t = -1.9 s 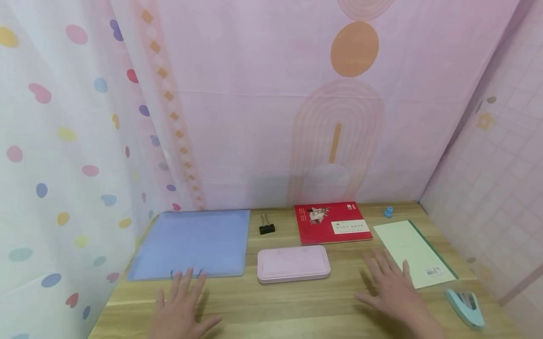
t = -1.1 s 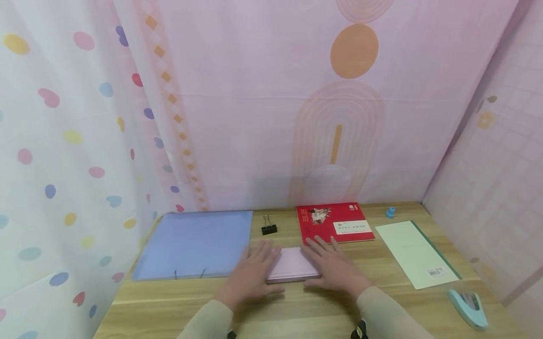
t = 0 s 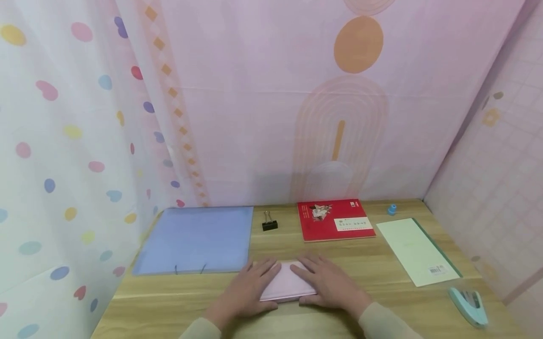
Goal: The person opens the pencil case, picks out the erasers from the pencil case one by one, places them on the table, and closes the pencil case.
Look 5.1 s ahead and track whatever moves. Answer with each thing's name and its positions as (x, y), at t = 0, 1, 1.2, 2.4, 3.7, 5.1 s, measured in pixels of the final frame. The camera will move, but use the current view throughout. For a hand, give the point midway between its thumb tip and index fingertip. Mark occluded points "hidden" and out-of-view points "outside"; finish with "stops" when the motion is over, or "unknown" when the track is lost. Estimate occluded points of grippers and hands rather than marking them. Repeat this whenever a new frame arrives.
light gray eraser: hidden hidden hidden (314, 280) (314, 280) (302, 277)
left hand: (268, 282) (264, 291) (265, 292) (252, 287) (251, 282) (241, 290)
right hand: (281, 282) (283, 296) (283, 294) (308, 273) (306, 274) (289, 278)

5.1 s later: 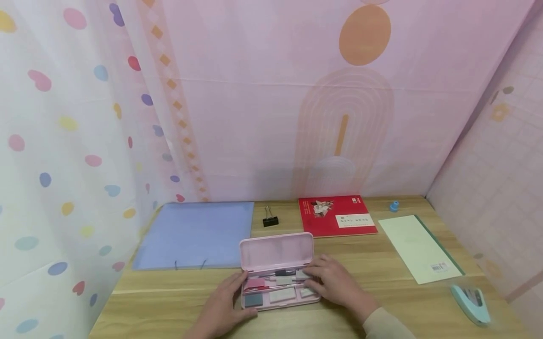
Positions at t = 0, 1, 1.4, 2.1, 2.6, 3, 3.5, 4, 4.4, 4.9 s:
light gray eraser: (303, 275) (336, 247) stops
small white eraser: (283, 280) (283, 280) (283, 280) (283, 280) (281, 278) (296, 271) (358, 248) (356, 244) stops
right hand: (290, 275) (325, 246) (323, 245) (286, 268) (270, 279) (287, 268) (345, 247) (342, 245) (341, 244) (328, 248)

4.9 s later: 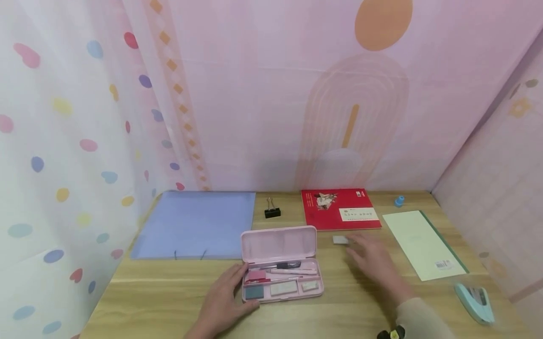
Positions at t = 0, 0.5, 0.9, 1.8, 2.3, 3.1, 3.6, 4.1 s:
pink eraser: (256, 275) (256, 275) (256, 275) (287, 263) (363, 254) stops
right hand: (330, 243) (258, 270) (245, 272) (276, 263) (346, 251) (344, 249) (307, 268) (269, 289)

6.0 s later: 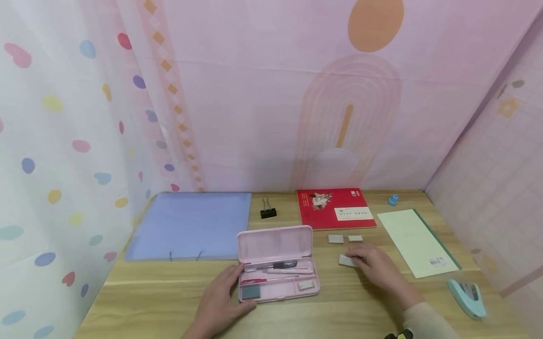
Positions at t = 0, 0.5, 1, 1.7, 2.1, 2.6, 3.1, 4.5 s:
small white eraser: (306, 284) (306, 284) (306, 284) (306, 284) (304, 285) (303, 286) (321, 272) (341, 271)
right hand: (334, 255) (332, 258) (331, 257) (302, 277) (291, 283) (289, 284) (306, 271) (325, 270)

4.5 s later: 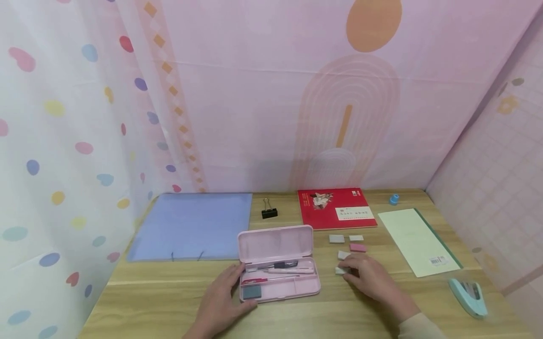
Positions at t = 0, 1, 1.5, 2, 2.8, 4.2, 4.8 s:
dark teal eraser: (252, 292) (252, 292) (252, 293) (250, 293) (364, 276) (366, 275) hidden
right hand: (326, 269) (244, 293) (245, 294) (243, 291) (352, 269) (331, 244) (293, 237)

